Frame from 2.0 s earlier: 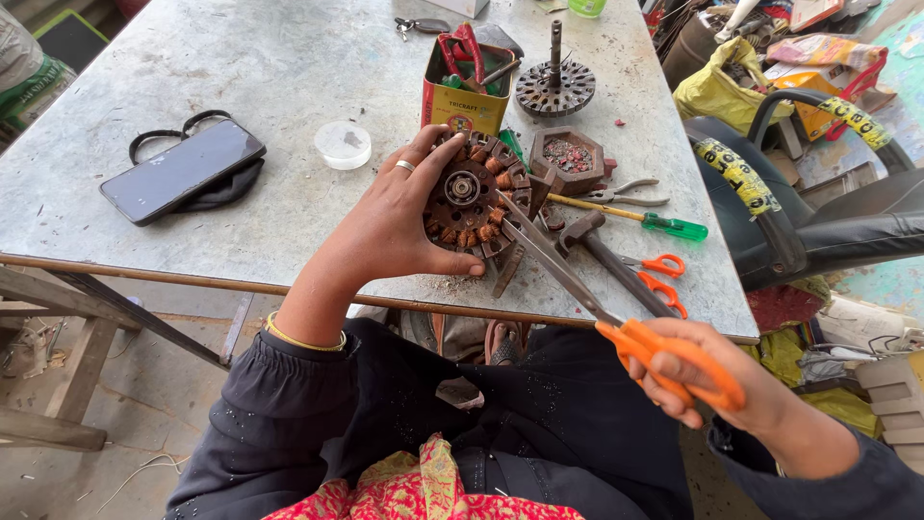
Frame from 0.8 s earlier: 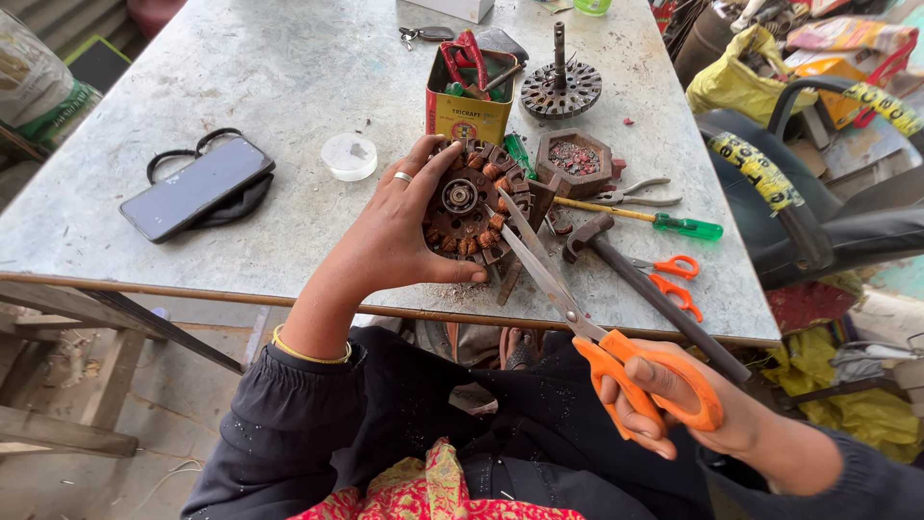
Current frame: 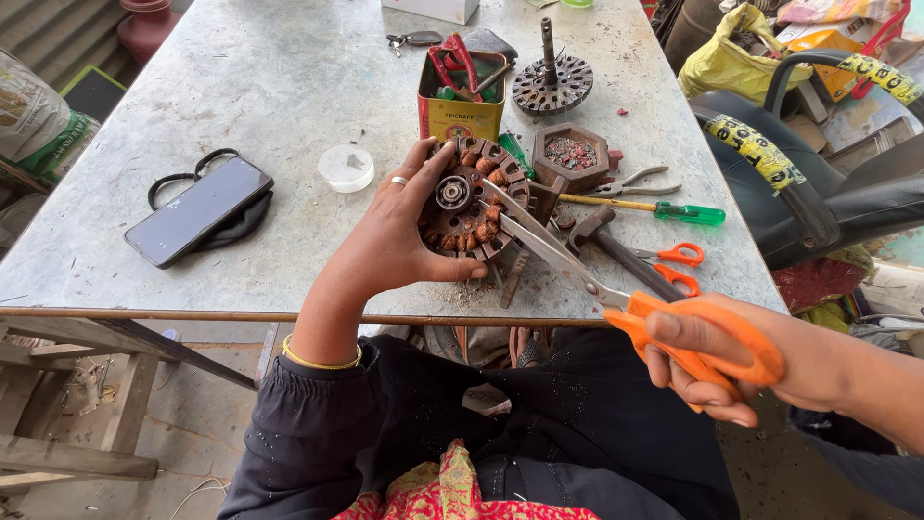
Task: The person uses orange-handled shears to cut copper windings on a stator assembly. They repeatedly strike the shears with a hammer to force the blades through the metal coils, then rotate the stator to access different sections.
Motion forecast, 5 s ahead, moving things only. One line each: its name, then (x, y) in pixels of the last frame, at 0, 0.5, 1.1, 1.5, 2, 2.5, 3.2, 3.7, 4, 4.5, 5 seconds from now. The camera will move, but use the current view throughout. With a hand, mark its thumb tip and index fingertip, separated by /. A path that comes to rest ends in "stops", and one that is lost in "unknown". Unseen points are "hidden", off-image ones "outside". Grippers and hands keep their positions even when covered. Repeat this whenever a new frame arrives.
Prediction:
large orange-handled shears: (593, 289) (591, 292) (587, 307) (570, 313) (571, 312) (550, 335) (571, 314) (591, 292) stops
left hand: (481, 278)/(450, 144) (488, 282)/(451, 141) (498, 268)/(466, 143) (490, 272)/(473, 148) (481, 275)/(478, 149) (497, 364)/(476, 338) (496, 274)/(379, 202) (490, 275)/(376, 196) (492, 278)/(383, 197) (499, 271)/(395, 169) (474, 279)/(416, 137)
right hand: (653, 309)/(664, 375) (662, 315)/(654, 389) (613, 376)/(670, 390) (624, 362)/(619, 406) (633, 348)/(633, 396) (641, 392)/(572, 417) (678, 343)/(617, 394) (700, 316)/(668, 369) (658, 348)/(672, 375) (683, 304)/(672, 363) (667, 335)/(681, 374)

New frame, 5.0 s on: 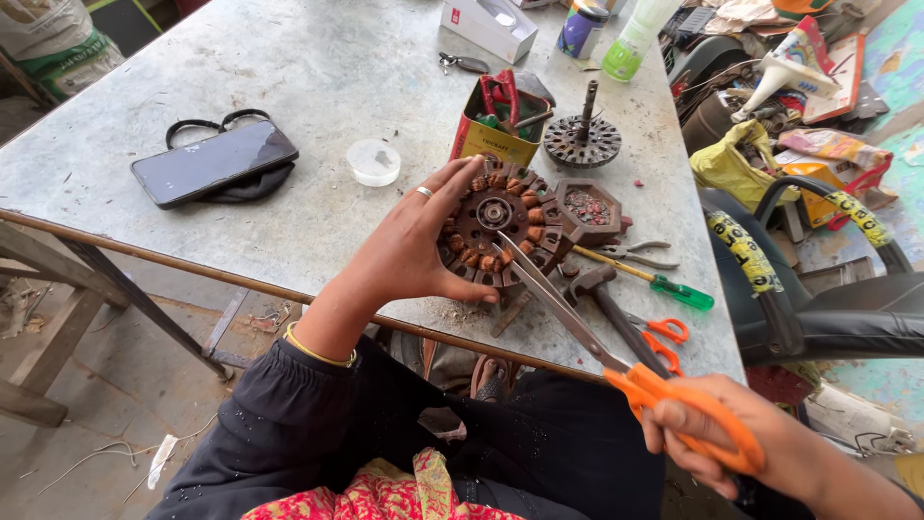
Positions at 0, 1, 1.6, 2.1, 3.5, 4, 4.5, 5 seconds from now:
large orange-handled shears: (599, 351) (567, 369) (514, 363) (515, 363) (515, 369) (515, 368) (512, 371) (509, 373)
hammer with dark handle: (625, 329) (625, 329) (625, 329) (625, 329) (639, 319) (599, 304) (660, 298) (738, 301)
left hand: (493, 304)/(479, 156) (507, 313)/(434, 188) (491, 291)/(456, 190) outside outside outside outside outside
right hand: (664, 406)/(665, 447) (634, 425)/(608, 472) (553, 458)/(481, 468) (519, 445)/(477, 442) (657, 371)/(642, 348) (610, 370)/(629, 320) (647, 353)/(674, 311) (699, 369)/(749, 332)

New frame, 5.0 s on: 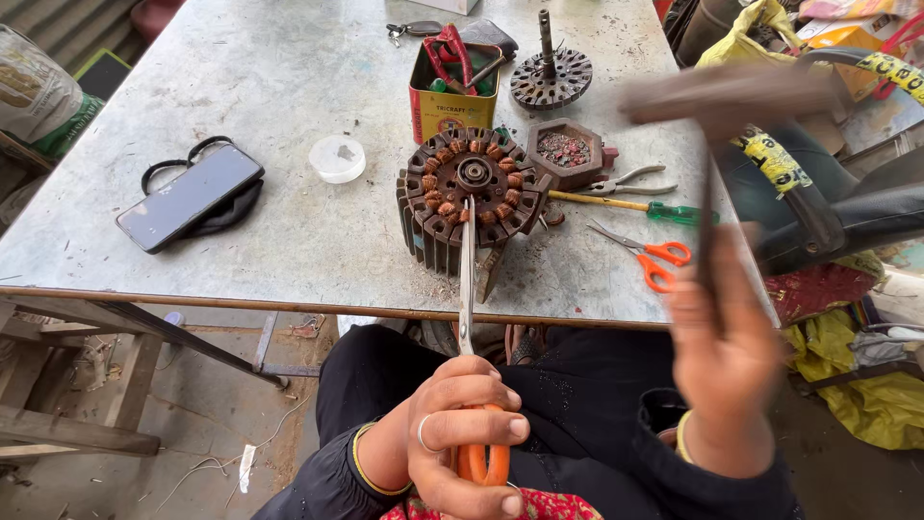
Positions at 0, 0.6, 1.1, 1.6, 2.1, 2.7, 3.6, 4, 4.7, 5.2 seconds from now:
large orange-handled shears: (466, 335) (462, 332) (462, 332) (452, 330) (453, 321) (448, 320) (422, 312) (414, 310) (419, 312) (434, 318)
hammer with dark handle: (709, 202) (749, 204) (573, 237) (533, 232) (561, 226) (769, 152) (639, 151) (571, 189) (769, 187) (629, 266)
left hand: (514, 503)/(515, 499) (495, 500)/(493, 497) (477, 498)/(473, 492) outside/(436, 471) (396, 516)/(393, 449) (384, 505)/(369, 442) (341, 477)/(305, 418) (330, 450)/(295, 404) (345, 458)/(315, 407) (412, 459)/(352, 402)
right hand: (677, 285)/(720, 233) (669, 284)/(721, 236) (613, 292)/(626, 264) (584, 297)/(582, 243) (602, 303)/(594, 233) (728, 268)/(824, 216) (670, 270)/(727, 215) (621, 275)/(625, 216) (691, 252)/(775, 194) (644, 317)/(651, 266)

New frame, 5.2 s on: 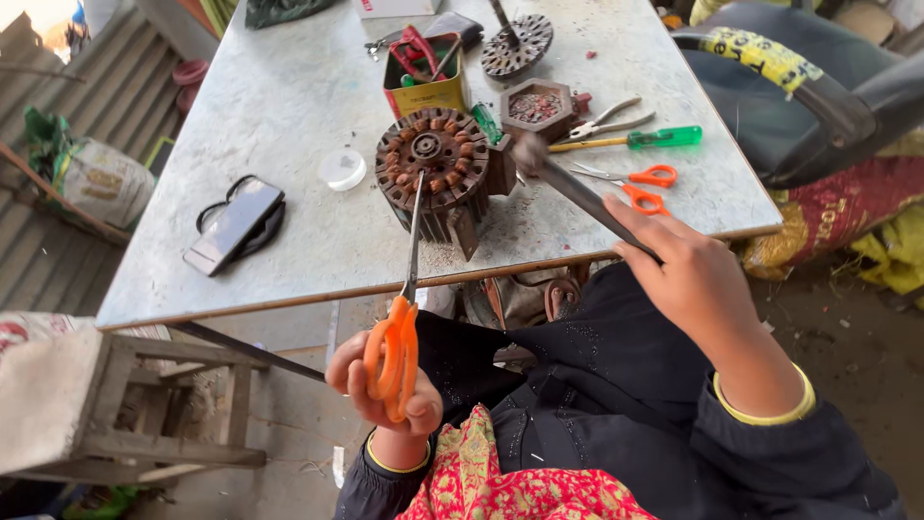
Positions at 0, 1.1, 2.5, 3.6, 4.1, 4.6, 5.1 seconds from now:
large orange-handled shears: (411, 280) (466, 258) (501, 257) (539, 276) (532, 255) (553, 242) (549, 231)
hammer with dark handle: (589, 201) (595, 223) stops
left hand: (412, 404)/(349, 359) (473, 348)/(481, 260) (413, 189)/(373, 124) (401, 99)/(431, 109) (404, 102)/(428, 109) stops
right hand: (615, 246)/(607, 195) (525, 306)/(493, 291) (574, 282)/(512, 310) (620, 292)/(542, 332) (598, 273)/(539, 307) (569, 329)/(575, 239) (582, 318)/(577, 250)

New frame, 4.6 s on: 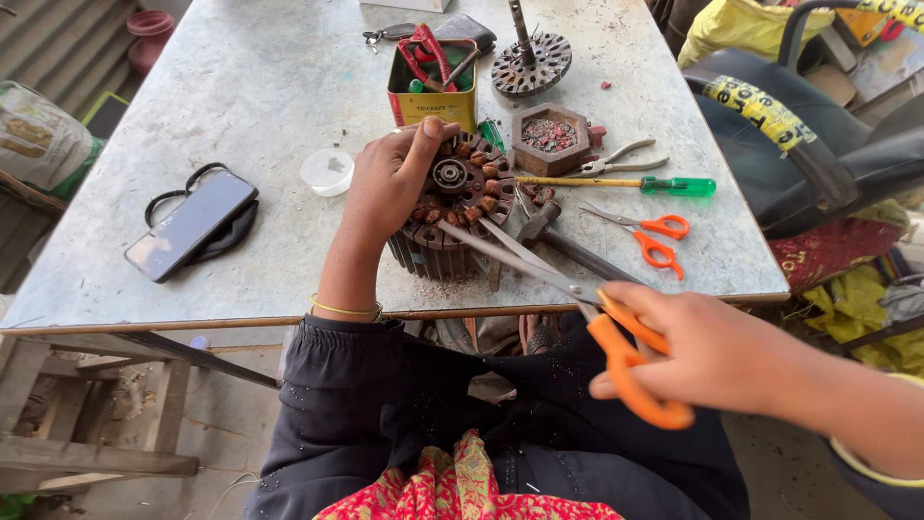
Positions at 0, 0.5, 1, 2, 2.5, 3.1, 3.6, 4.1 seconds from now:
large orange-handled shears: (576, 290) (568, 275) (582, 287) (582, 286) (577, 283) (572, 276) (574, 295) (541, 298)
left hand: (434, 120)/(450, 127) (435, 118)/(452, 128) (439, 113)/(449, 133) (442, 128)/(446, 143) (442, 132)/(442, 144) (439, 123)/(445, 133) (444, 129)/(452, 133) (437, 132)/(448, 144)
right hand: (591, 391)/(597, 287) (602, 378)/(594, 297) (604, 389)/(625, 300) (625, 338)/(602, 324) (628, 331)/(595, 311) (610, 359)/(583, 299) (593, 326)/(591, 330) (592, 329)/(554, 344)

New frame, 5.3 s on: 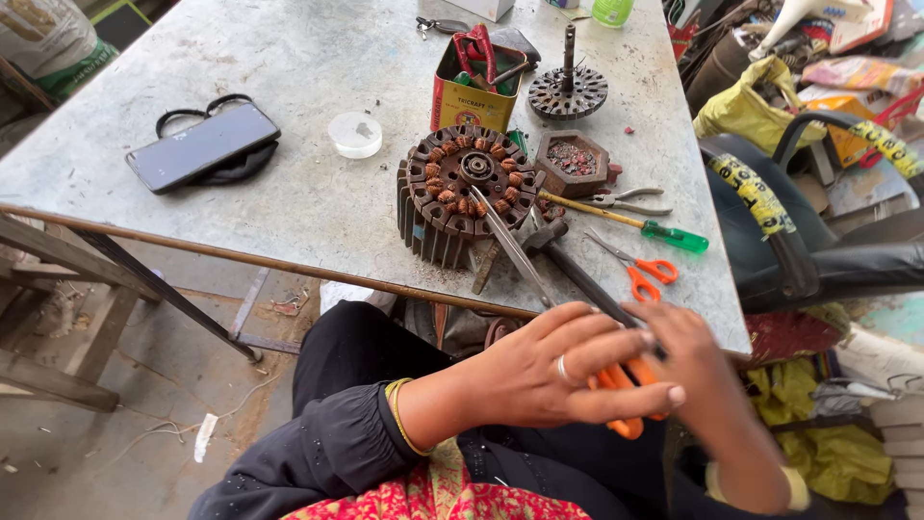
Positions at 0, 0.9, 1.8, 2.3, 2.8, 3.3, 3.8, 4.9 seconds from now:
large orange-handled shears: (549, 303) (528, 312) (525, 311) (520, 307) (517, 304) (512, 298) (507, 302) (509, 321)
hammer with dark handle: (595, 290) (698, 219) (758, 184) (638, 209) (555, 221) (559, 207) (565, 224) (632, 294)
left hand: (622, 392)/(671, 402) (609, 395)/(634, 439) (607, 388)/(615, 438) (604, 387)/(603, 432) (584, 384)/(607, 427) (587, 397)/(599, 423) (588, 407)/(598, 412) (585, 455)/(622, 419)
right hand: (626, 343)/(627, 299) (666, 294)/(692, 229) (664, 252)/(658, 232) (630, 262)/(633, 207) (606, 284)/(590, 229) (611, 275)/(605, 222) (596, 284)/(594, 231) (590, 411)/(541, 348)

